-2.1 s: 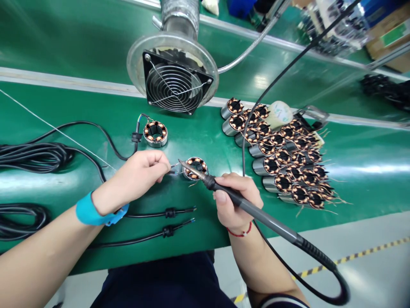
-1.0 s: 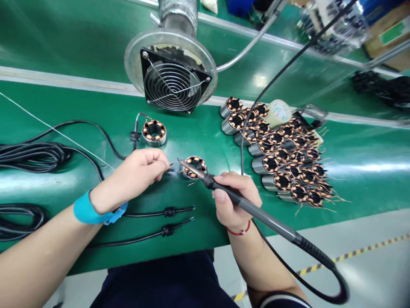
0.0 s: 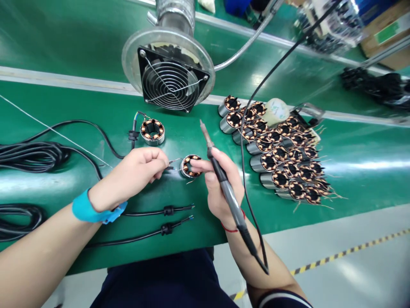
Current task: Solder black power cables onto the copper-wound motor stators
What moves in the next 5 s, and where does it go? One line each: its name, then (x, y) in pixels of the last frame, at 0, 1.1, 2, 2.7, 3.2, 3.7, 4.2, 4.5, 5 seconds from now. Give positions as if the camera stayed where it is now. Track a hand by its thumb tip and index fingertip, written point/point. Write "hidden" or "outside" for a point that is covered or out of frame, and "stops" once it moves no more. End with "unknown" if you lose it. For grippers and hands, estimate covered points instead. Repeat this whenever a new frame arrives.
grey soldering iron: (225, 187) (219, 185) (233, 202) (229, 201) (228, 199) (229, 198) (225, 199) (218, 194) (203, 176)
black power cable: (82, 154) (88, 157) (90, 155) (90, 157) (90, 158) (90, 157) (88, 157) (85, 157) (80, 157)
thin silver solder wire: (64, 136) (75, 135) (78, 127) (81, 131) (81, 132) (80, 133) (78, 132) (72, 130) (64, 125)
left hand: (167, 165)/(164, 172) (164, 156)/(163, 159) (165, 155)/(163, 164) stops
right hand: (206, 174)/(212, 149) (200, 167)/(200, 146) (208, 191)/(210, 175) (203, 190)/(206, 173) (204, 190)/(207, 174) (207, 190)/(210, 172) (206, 189)/(211, 171) (200, 189)/(208, 166) (187, 163)/(182, 140)

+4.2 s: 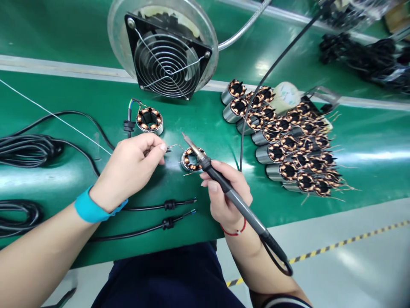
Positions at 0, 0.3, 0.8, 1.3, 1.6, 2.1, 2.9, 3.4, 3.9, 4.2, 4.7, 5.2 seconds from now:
grey soldering iron: (231, 193) (223, 188) (206, 169) (205, 166) (195, 167) (201, 167) (200, 165) (232, 210) (231, 222) (230, 220) (231, 219) (231, 202)
black power cable: (78, 150) (74, 149) (69, 149) (68, 147) (67, 149) (62, 150) (70, 149) (72, 149) (76, 151) stops
thin silver solder wire: (63, 121) (56, 119) (45, 113) (42, 111) (33, 113) (18, 67) (46, 110) (55, 113) (57, 116) (60, 117) (61, 118) (55, 115)
left hand: (163, 147)/(163, 158) (163, 147)/(163, 158) (164, 146)/(164, 159) (165, 147)/(164, 160) (163, 148)/(165, 160) (170, 155)/(178, 159) (166, 157)/(165, 161) (169, 159)/(169, 162) stops
right hand: (209, 183)/(214, 162) (202, 182)/(212, 157) (187, 154)/(181, 128) (186, 155)/(188, 131) (177, 156)/(178, 131) (180, 158)/(185, 129) (185, 156)/(182, 129) (208, 191)/(212, 175) (202, 202)/(205, 190) (202, 202)/(206, 189) (203, 202)/(209, 189) (208, 184)/(213, 155)

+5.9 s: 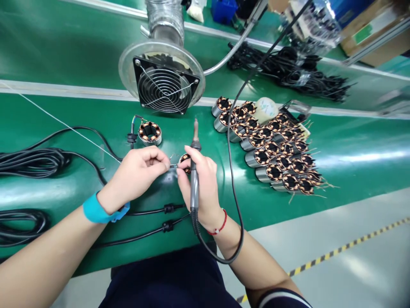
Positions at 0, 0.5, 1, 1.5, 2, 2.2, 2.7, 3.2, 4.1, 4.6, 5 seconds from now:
grey soldering iron: (195, 178) (200, 178) (202, 177) (211, 179) (231, 225) (228, 223) (227, 222) (229, 220) (217, 198) (198, 176) (199, 180)
copper-wound motor stator: (186, 163) (187, 163) (187, 164) (189, 164) (190, 164) (190, 164) (190, 164) (190, 164) (189, 165) (187, 165) (186, 175)
black power cable: (85, 159) (82, 160) (82, 160) (92, 163) (96, 165) (97, 164) (96, 165) (95, 165) (90, 163) (83, 162) (88, 160)
thin silver solder wire: (69, 127) (59, 86) (60, 105) (85, 132) (96, 140) (97, 141) (98, 142) (95, 141) (82, 136) (62, 128) (73, 139)
left hand: (167, 164)/(169, 169) (170, 166)/(174, 169) (166, 164)/(169, 169) (171, 167)/(171, 171) (171, 169)/(171, 173) (171, 170)/(172, 172) (171, 169)/(171, 171) (171, 169)/(172, 173) (171, 168)/(173, 172) (173, 169)/(169, 158) (175, 165)/(168, 171)
right hand: (182, 170)/(183, 149) (180, 169)/(187, 144) (191, 174)/(187, 151) (197, 170)/(198, 150) (207, 213)/(208, 201) (204, 211)/(206, 200) (205, 210)/(206, 200) (205, 206)/(209, 194) (200, 185)/(202, 162) (184, 176)/(181, 150) (181, 182)/(182, 155)

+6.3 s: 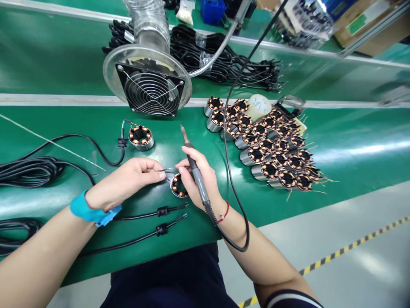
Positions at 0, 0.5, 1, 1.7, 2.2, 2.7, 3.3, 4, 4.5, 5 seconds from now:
grey soldering iron: (198, 176) (187, 185) (188, 185) (192, 181) (192, 182) (190, 183) (190, 182) (214, 176) (216, 173) (395, 190)
copper-wound motor stator: (181, 185) (180, 184) (180, 182) (178, 187) (178, 187) (177, 188) (178, 184) (150, 155) (150, 154) (146, 156)
black power cable: (78, 167) (77, 166) (79, 167) (80, 166) (82, 167) (83, 166) (73, 165) (47, 164) (50, 165) (63, 169)
thin silver solder wire: (54, 144) (54, 144) (63, 135) (61, 140) (65, 138) (71, 136) outside stops
left hand: (170, 174)/(163, 180) (168, 167)/(153, 183) (168, 167)/(165, 181) (168, 170)/(166, 175) (169, 170)/(166, 179) (171, 170)/(170, 178) (169, 172)/(165, 186) (140, 144)/(138, 131) (141, 144)/(144, 135) (146, 147)/(143, 141)
right hand: (183, 168)/(182, 148) (174, 181)/(172, 160) (178, 177)/(171, 160) (178, 173)/(177, 154) (178, 172)/(176, 155) (178, 173)/(174, 156) (178, 175)/(173, 158) (199, 163)/(198, 148) (199, 162)/(196, 147) (362, 152)/(347, 147)

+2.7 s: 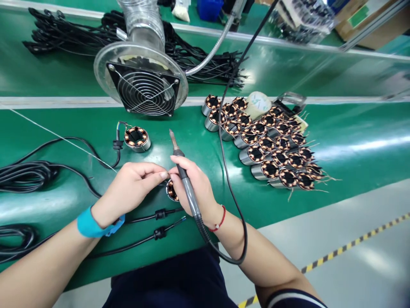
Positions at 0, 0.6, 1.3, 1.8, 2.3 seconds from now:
grey soldering iron: (187, 186) (186, 185) (211, 177) (214, 174) (403, 192)
copper-wound motor stator: (174, 190) (174, 187) (143, 158) stops
black power cable: (75, 171) (64, 170) (39, 169) (43, 170) (56, 173)
thin silver solder wire: (64, 139) outside stops
left hand: (168, 172)/(167, 180) (166, 175)/(162, 189) (135, 146)/(134, 132) (136, 146)/(139, 137) (142, 149)/(139, 142)
right hand: (175, 175)/(170, 158) (174, 177)/(169, 160) (196, 164)/(195, 149) (196, 164)/(193, 148) (367, 152)/(350, 146)

